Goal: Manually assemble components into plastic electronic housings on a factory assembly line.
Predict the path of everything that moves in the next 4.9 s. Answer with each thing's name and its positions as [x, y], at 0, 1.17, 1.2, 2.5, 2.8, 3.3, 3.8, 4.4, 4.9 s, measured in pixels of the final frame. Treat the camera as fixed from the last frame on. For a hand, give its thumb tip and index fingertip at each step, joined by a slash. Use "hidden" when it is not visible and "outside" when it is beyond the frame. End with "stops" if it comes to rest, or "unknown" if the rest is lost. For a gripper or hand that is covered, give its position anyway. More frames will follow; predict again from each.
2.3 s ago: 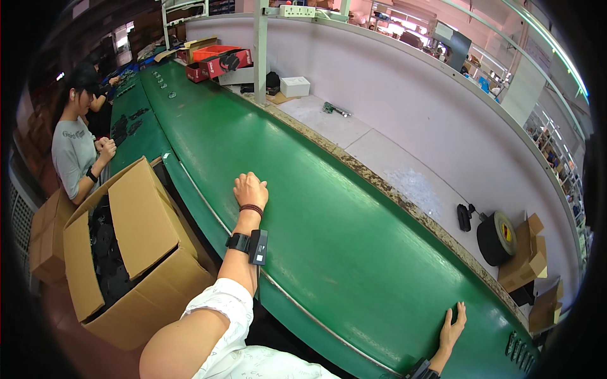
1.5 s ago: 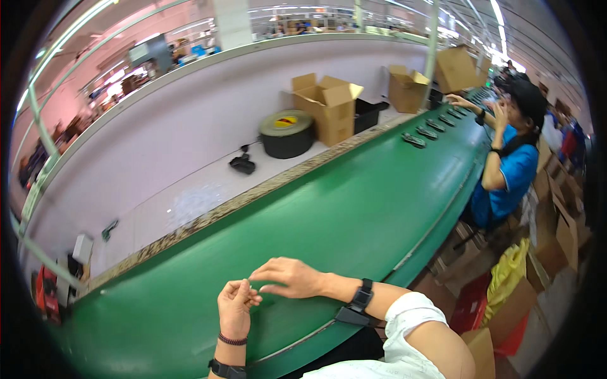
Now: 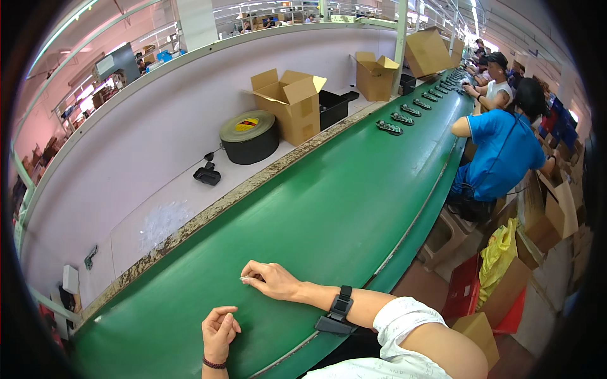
small clear plastic piece: [243, 279] [251, 262] [252, 261] [204, 213] hidden hidden hidden hidden hidden
left hand: [228, 313]/[233, 308] [242, 312]/[246, 309] [242, 312]/[246, 309] [260, 302]/[264, 297] [263, 301]/[267, 297] [276, 304]/[278, 300] [274, 304]/[275, 299] [259, 306]/[268, 306] [276, 322]/[295, 313]
right hand: [244, 278]/[246, 274] [251, 263]/[257, 263] [250, 262]/[255, 262] [199, 220]/[198, 208] [205, 218]/[203, 207] [184, 196]/[193, 183] [169, 202]/[176, 196] [186, 273]/[186, 265] [238, 307]/[243, 323]

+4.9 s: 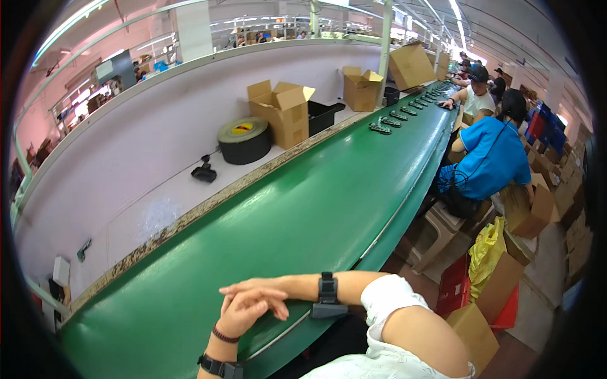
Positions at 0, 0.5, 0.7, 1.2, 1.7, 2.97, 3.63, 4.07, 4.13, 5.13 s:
left hand: [263, 302]/[281, 296] [255, 323]/[266, 322] [259, 316]/[277, 315] [257, 317]/[275, 316] [260, 318]/[278, 322] [266, 317]/[282, 323] unknown
right hand: [226, 297]/[231, 316] [213, 302]/[217, 325] [218, 300]/[222, 324] [216, 300]/[220, 324] [215, 302]/[221, 321] [219, 309]/[225, 323] [219, 308]/[226, 323] [221, 311]/[226, 325] [220, 311]/[226, 324] [232, 279]/[233, 286]

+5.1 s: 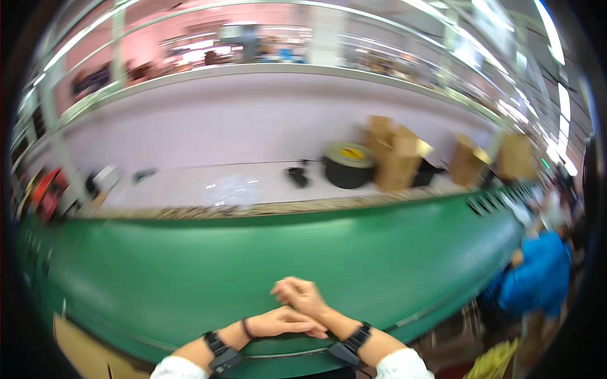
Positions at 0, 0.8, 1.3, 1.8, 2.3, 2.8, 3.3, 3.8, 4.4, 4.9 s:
handful of small clear plastic parts: hidden hidden hidden hidden [244, 182] [213, 183] [327, 265] [316, 269] hidden hidden
left hand: [308, 325]/[321, 329] [261, 198]/[249, 180] [263, 192]/[257, 185] [263, 190]/[259, 184] [255, 187]/[251, 186] [201, 167]/[205, 173] [332, 245]/[328, 250] [313, 243]/[316, 246] [279, 255]/[290, 254] [257, 262]/[268, 265]
right hand: [277, 283]/[272, 289] [293, 272]/[290, 280] [303, 268]/[301, 279] [309, 270]/[307, 280] [302, 275]/[299, 283] [299, 272]/[296, 278] [335, 254]/[315, 249] [328, 253]/[314, 245] [273, 268]/[269, 261] [258, 294]/[256, 289]

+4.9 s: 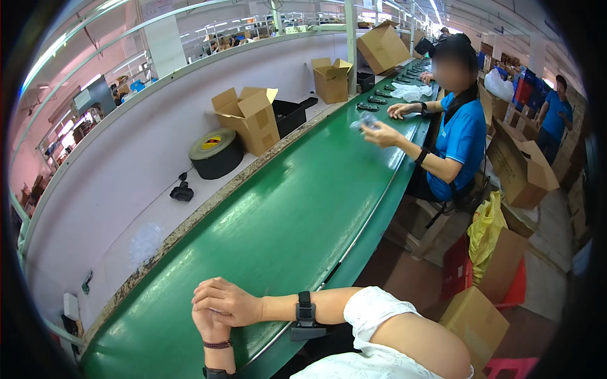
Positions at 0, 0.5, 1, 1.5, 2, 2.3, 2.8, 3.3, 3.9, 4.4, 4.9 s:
handful of small clear plastic parts: hidden [202, 317] [212, 312] [211, 314] [210, 320] [214, 320] [214, 318] [212, 318] [197, 310] [217, 310] [227, 303]
left hand: [196, 285]/[204, 282] [187, 298]/[197, 299] [195, 301]/[204, 293] [194, 299]/[204, 290] [189, 297]/[204, 292] [193, 299]/[206, 296] [195, 298]/[205, 295] [195, 298]/[205, 293] [193, 296]/[193, 290] [191, 312]/[181, 298] [212, 293]/[218, 291]
right hand: [206, 312]/[201, 309] [211, 319]/[202, 313] [216, 311]/[206, 309] [212, 318]/[203, 315] [211, 325]/[198, 317] [211, 326]/[202, 318] [211, 324]/[203, 317] [210, 324]/[205, 319] [205, 296]/[197, 304] [209, 288]/[201, 296] [211, 289]/[215, 293]

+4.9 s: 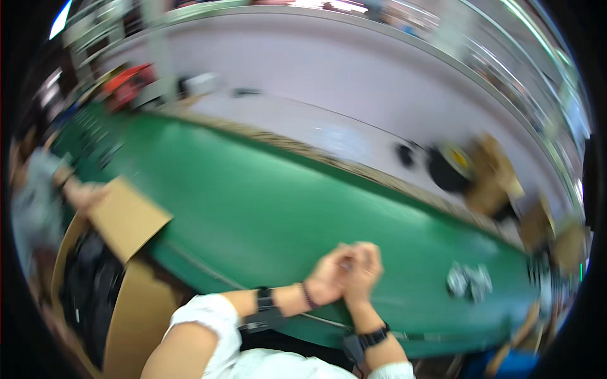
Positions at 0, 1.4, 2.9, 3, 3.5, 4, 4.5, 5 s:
handful of small clear plastic parts: [347, 263] [302, 205] [272, 216] [283, 214] [287, 205] [228, 201] [258, 207] [265, 207]
left hand: [346, 244]/[353, 249] [292, 182]/[307, 189] [270, 193]/[280, 197] [277, 190]/[291, 197] [278, 179]/[287, 189] [218, 181]/[227, 183] [247, 184]/[264, 187] [255, 184]/[273, 191]
right hand: [356, 245]/[352, 249] [368, 245]/[365, 241] [432, 251]/[436, 242] [394, 241]/[390, 232] [380, 242]/[379, 231] [373, 239]/[370, 230] [371, 241]/[367, 234] [371, 242]/[368, 236]

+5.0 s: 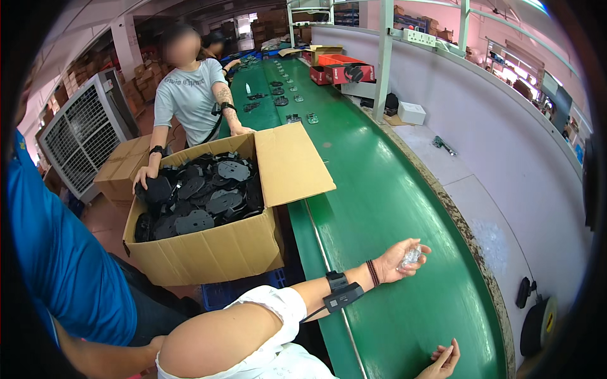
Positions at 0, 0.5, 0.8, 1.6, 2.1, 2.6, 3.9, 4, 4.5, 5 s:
handful of small clear plastic parts: [411, 258] [408, 259] [416, 246] [416, 291] [414, 322] [407, 325] [419, 304] [418, 316] [415, 326] [420, 333]
left hand: [419, 234]/[426, 250] [420, 238]/[421, 250] [418, 228]/[423, 230] [412, 237]/[421, 240] [440, 298]/[433, 322] [435, 304]/[431, 324] [438, 288]/[438, 299] [442, 317]/[437, 321] [443, 309]/[445, 310] [434, 318]/[442, 330]
right hand: [450, 345]/[452, 339] [450, 348]/[451, 343] [453, 353]/[454, 349] [436, 331]/[440, 327] [412, 325]/[426, 316] [406, 327]/[418, 322] [429, 315]/[408, 308] [433, 317]/[410, 311] [436, 318]/[425, 315] [429, 326]/[428, 325]

